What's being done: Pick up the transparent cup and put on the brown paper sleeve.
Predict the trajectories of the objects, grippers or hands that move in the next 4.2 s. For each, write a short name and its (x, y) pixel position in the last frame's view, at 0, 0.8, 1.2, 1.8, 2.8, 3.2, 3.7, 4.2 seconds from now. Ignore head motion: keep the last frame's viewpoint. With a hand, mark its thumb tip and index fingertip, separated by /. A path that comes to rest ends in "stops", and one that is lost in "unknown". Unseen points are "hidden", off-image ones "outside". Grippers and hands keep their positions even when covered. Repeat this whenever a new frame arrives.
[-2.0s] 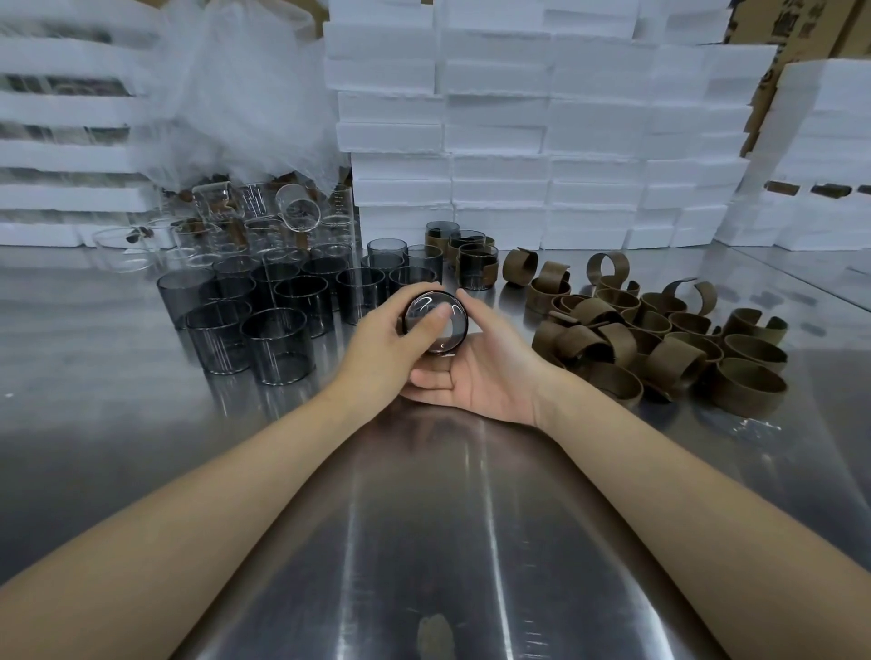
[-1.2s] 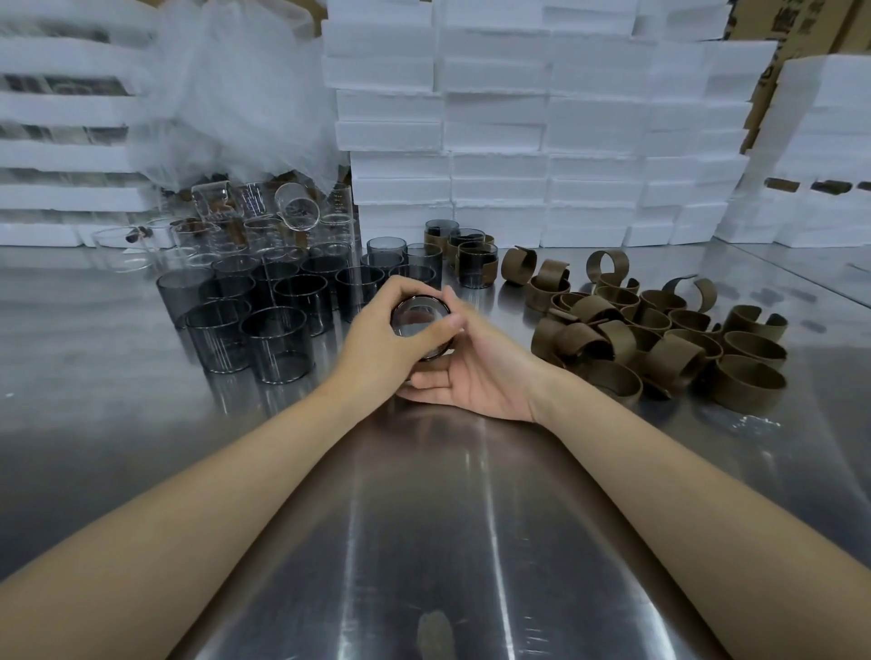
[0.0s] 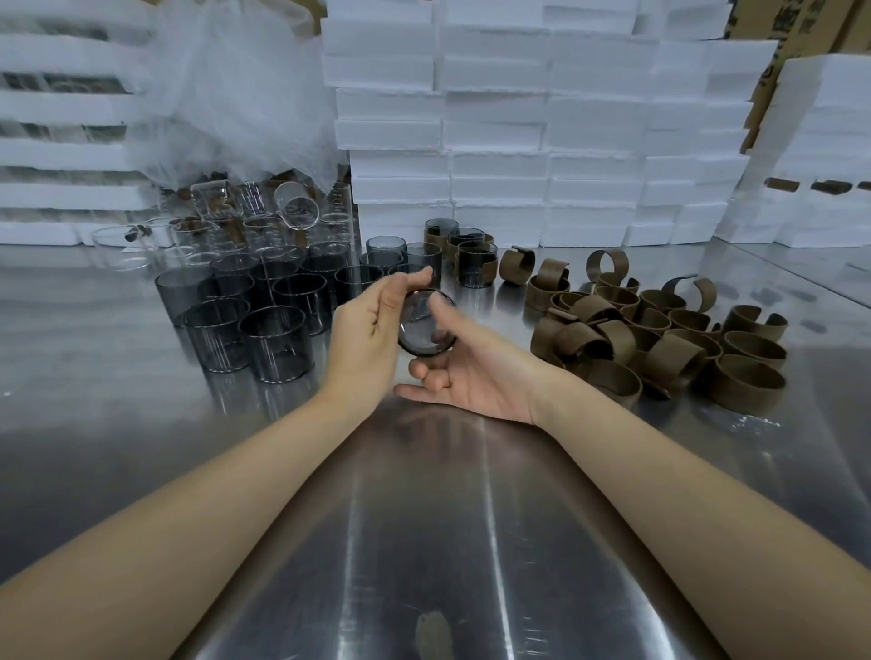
smoky transparent cup: (426, 323) (412, 340) (411, 337) (442, 312) (458, 316) (447, 311) (420, 345) (435, 316)
left hand: (398, 273)/(429, 269) (385, 267)/(417, 275) (389, 282)/(444, 315) (432, 287)/(471, 306) (447, 305)/(459, 312) (421, 295)/(405, 269) (401, 274)/(427, 290) (433, 286)/(453, 305)
right hand: (423, 301)/(401, 338) (400, 377)/(402, 323) (411, 375)/(400, 288) (489, 337)/(453, 328) (480, 279)/(440, 280) (416, 340)/(449, 301) (396, 377)/(431, 340) (430, 290)/(440, 327)

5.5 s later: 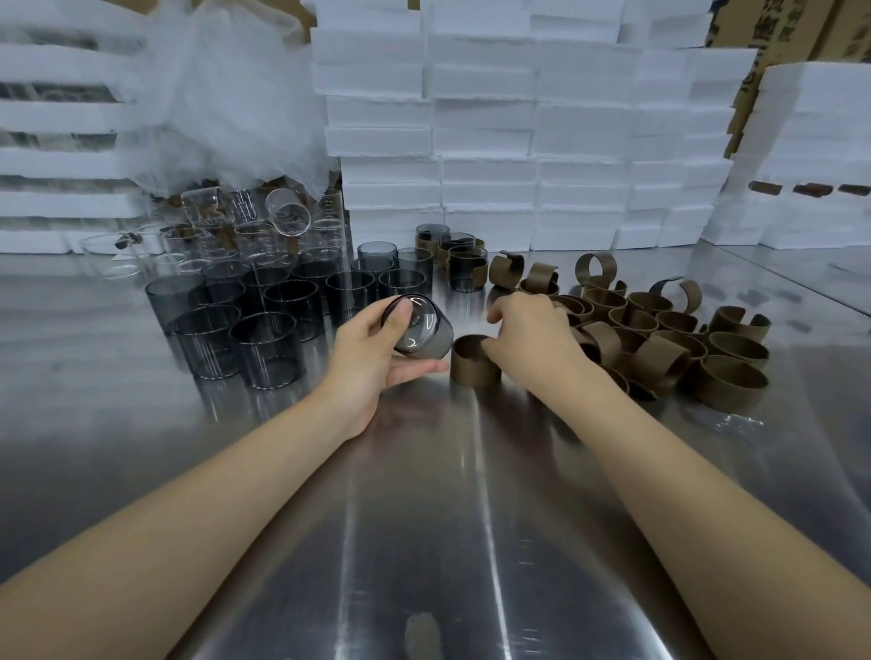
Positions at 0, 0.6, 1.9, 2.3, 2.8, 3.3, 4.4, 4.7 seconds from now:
smoky transparent cup: (421, 327) (427, 328) (436, 322) (432, 314) (442, 306) (447, 321) (430, 318) (426, 320)
brown paper sleeve: (475, 361) (434, 301) (436, 318) (432, 312) (442, 304) (446, 321) (430, 321) (426, 323)
left hand: (407, 300)/(420, 299) (421, 319)/(436, 293) (424, 333)/(441, 289) (426, 329)/(429, 274) (424, 306)/(434, 280) (426, 295)/(452, 316) (422, 355)/(420, 282) (416, 358)/(418, 289)
right hand: (490, 330)/(489, 317) (465, 290)/(475, 311) (463, 300)/(443, 292) (460, 296)/(440, 273) (458, 267)/(432, 290) (461, 281)/(435, 294) (459, 312)/(440, 287) (456, 300)/(437, 290)

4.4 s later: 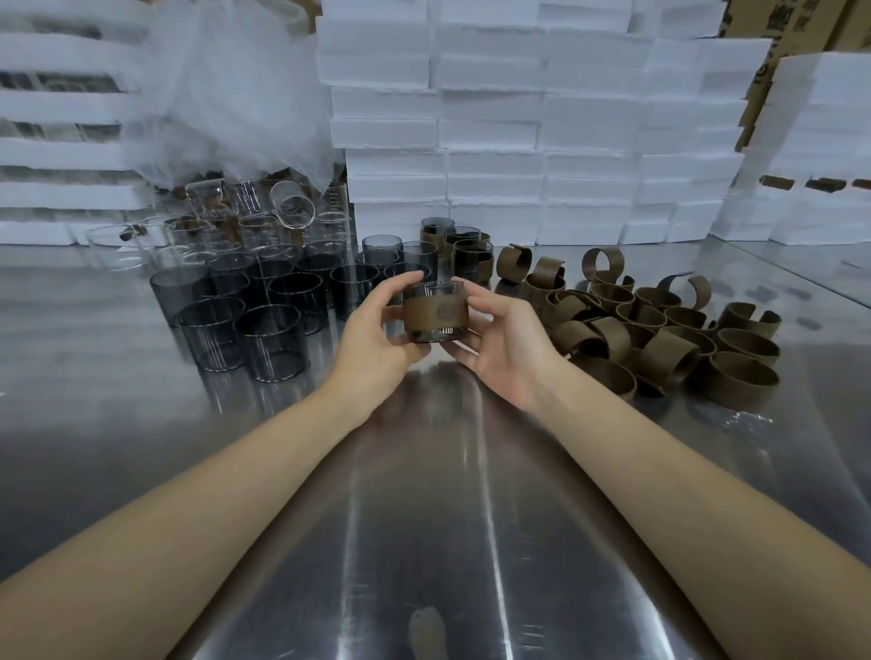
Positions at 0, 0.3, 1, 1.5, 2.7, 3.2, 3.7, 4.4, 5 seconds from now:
smoky transparent cup: (435, 312) (432, 313) (455, 325) (452, 324) (474, 271) stops
brown paper sleeve: (435, 314) (432, 316) (455, 330) (446, 331) (475, 279) stops
smoky transparent cup: (271, 343) (271, 343) (271, 343) (271, 343) (437, 318) (448, 311) (452, 309) (423, 336) (431, 320)
left hand: (427, 349)/(426, 275) (421, 352)/(424, 282) (439, 365)/(437, 295) (366, 348)/(374, 287) (445, 330)/(434, 292) (446, 338)/(442, 283) (425, 304)/(437, 278) (450, 310)/(435, 300) (457, 346)/(440, 295)
right hand: (465, 306)/(446, 280) (462, 294)/(443, 284) (435, 319)/(458, 288) (456, 298)/(448, 321) (426, 348)/(436, 299) (420, 348)/(436, 286) (427, 354)/(437, 281) (415, 366)/(407, 289) (417, 368)/(416, 291)

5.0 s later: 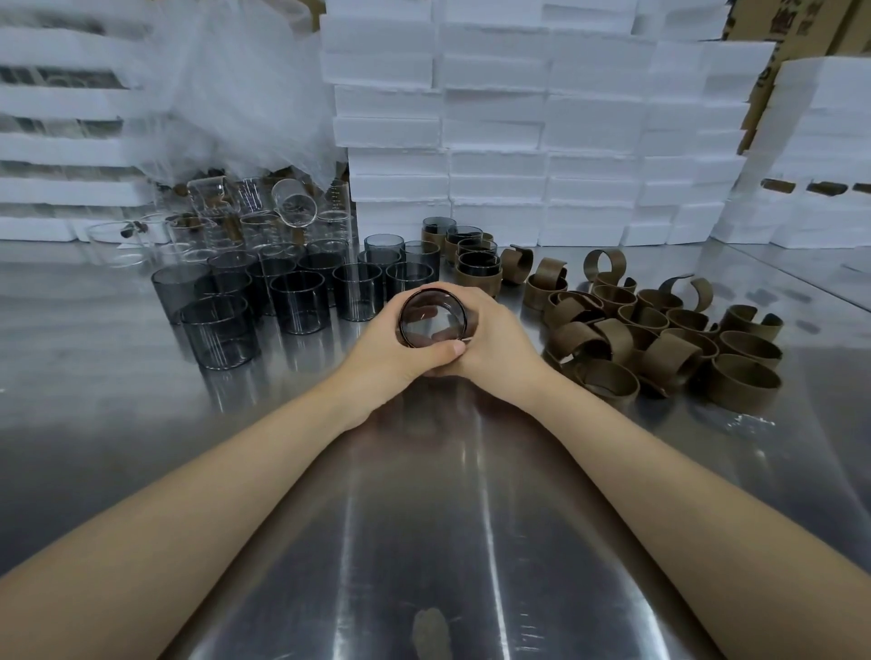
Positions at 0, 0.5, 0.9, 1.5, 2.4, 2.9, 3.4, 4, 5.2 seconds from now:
left hand: (460, 346)/(443, 294) (439, 336)/(444, 288) (411, 274)/(442, 279) (454, 307)/(449, 272) (456, 300)/(441, 292) (460, 314)/(447, 284) (401, 274)/(439, 288) (461, 323)/(478, 290) (378, 275)/(450, 310)
right hand: (419, 368)/(419, 291) (432, 363)/(429, 290) (418, 316)/(421, 300) (451, 275)/(410, 335) (441, 281)/(403, 329) (444, 280)/(411, 340) (436, 285)/(399, 337) (445, 340)/(439, 313) (447, 362)/(422, 294)

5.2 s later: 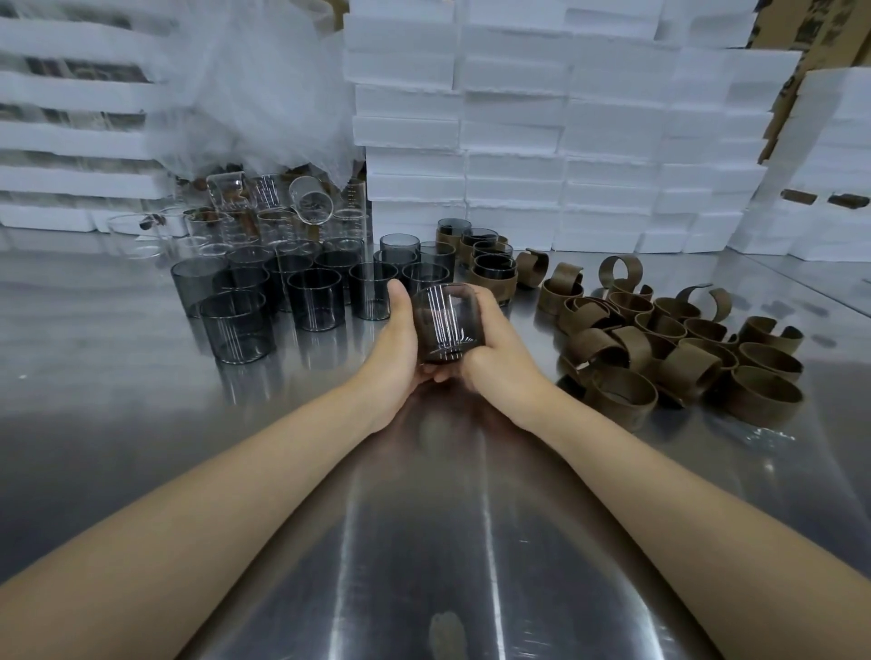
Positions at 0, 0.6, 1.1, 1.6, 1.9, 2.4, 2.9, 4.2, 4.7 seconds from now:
smoky transparent cup: (448, 323) (458, 329) (465, 309) (481, 326) (467, 330) (453, 306) (451, 322) (455, 329) (470, 338)
brown paper sleeve: (589, 316) (589, 316) (589, 316) (589, 316) (589, 316) (589, 316) hidden (508, 299) (481, 319)
left hand: (397, 275)/(467, 312) (495, 349)/(456, 333) (465, 302)/(475, 302) (486, 318)/(485, 281) (460, 295)/(457, 255) (453, 291)/(454, 275) (430, 295)/(454, 309) (447, 314)/(452, 293) (471, 345)/(481, 300)
right hand: (462, 364)/(440, 295) (486, 288)/(450, 281) (500, 267)/(455, 274) (451, 337)/(459, 294) (425, 357)/(445, 313) (453, 301)/(461, 299) (566, 288)/(562, 279) (527, 278)/(512, 266) (490, 283)/(483, 275)

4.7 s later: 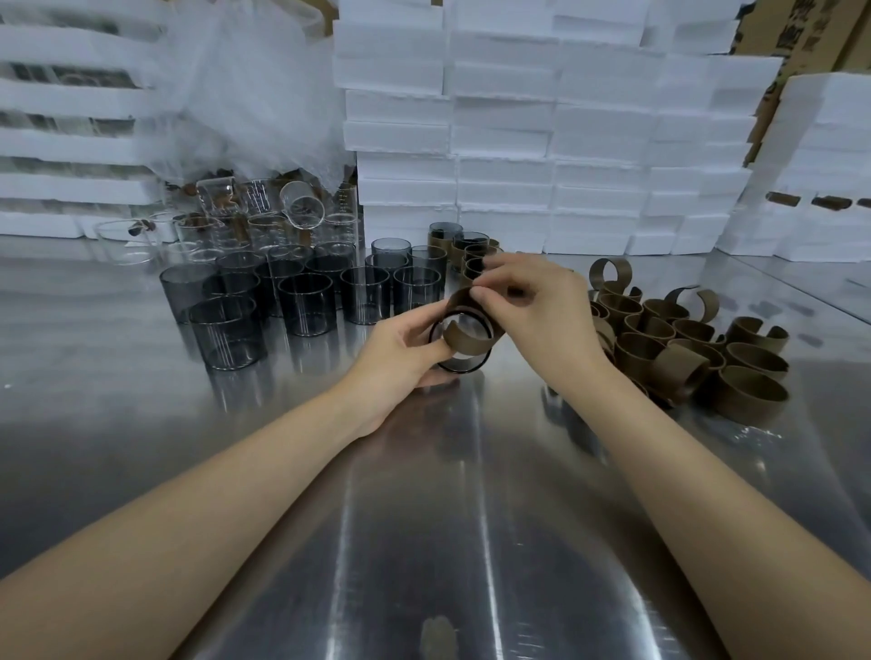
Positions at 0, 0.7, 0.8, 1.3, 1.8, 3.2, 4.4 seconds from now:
smoky transparent cup: (461, 342) (453, 332) (448, 328) (456, 332) (459, 333) (459, 322) (445, 314)
brown paper sleeve: (471, 323) (454, 325) (450, 323) (456, 331) (460, 332) (459, 322) (445, 316)
left hand: (462, 348)/(472, 304) (442, 296)/(468, 303) (433, 294)/(461, 306) (454, 347)/(452, 288) (443, 345)/(471, 293) (437, 286)/(467, 290) (465, 359)/(437, 281)
right hand: (480, 286)/(473, 279) (463, 290)/(457, 330) (453, 307)/(447, 291) (475, 312)/(460, 280) (473, 312)/(453, 295) (488, 288)/(458, 277) (477, 291)/(440, 293)

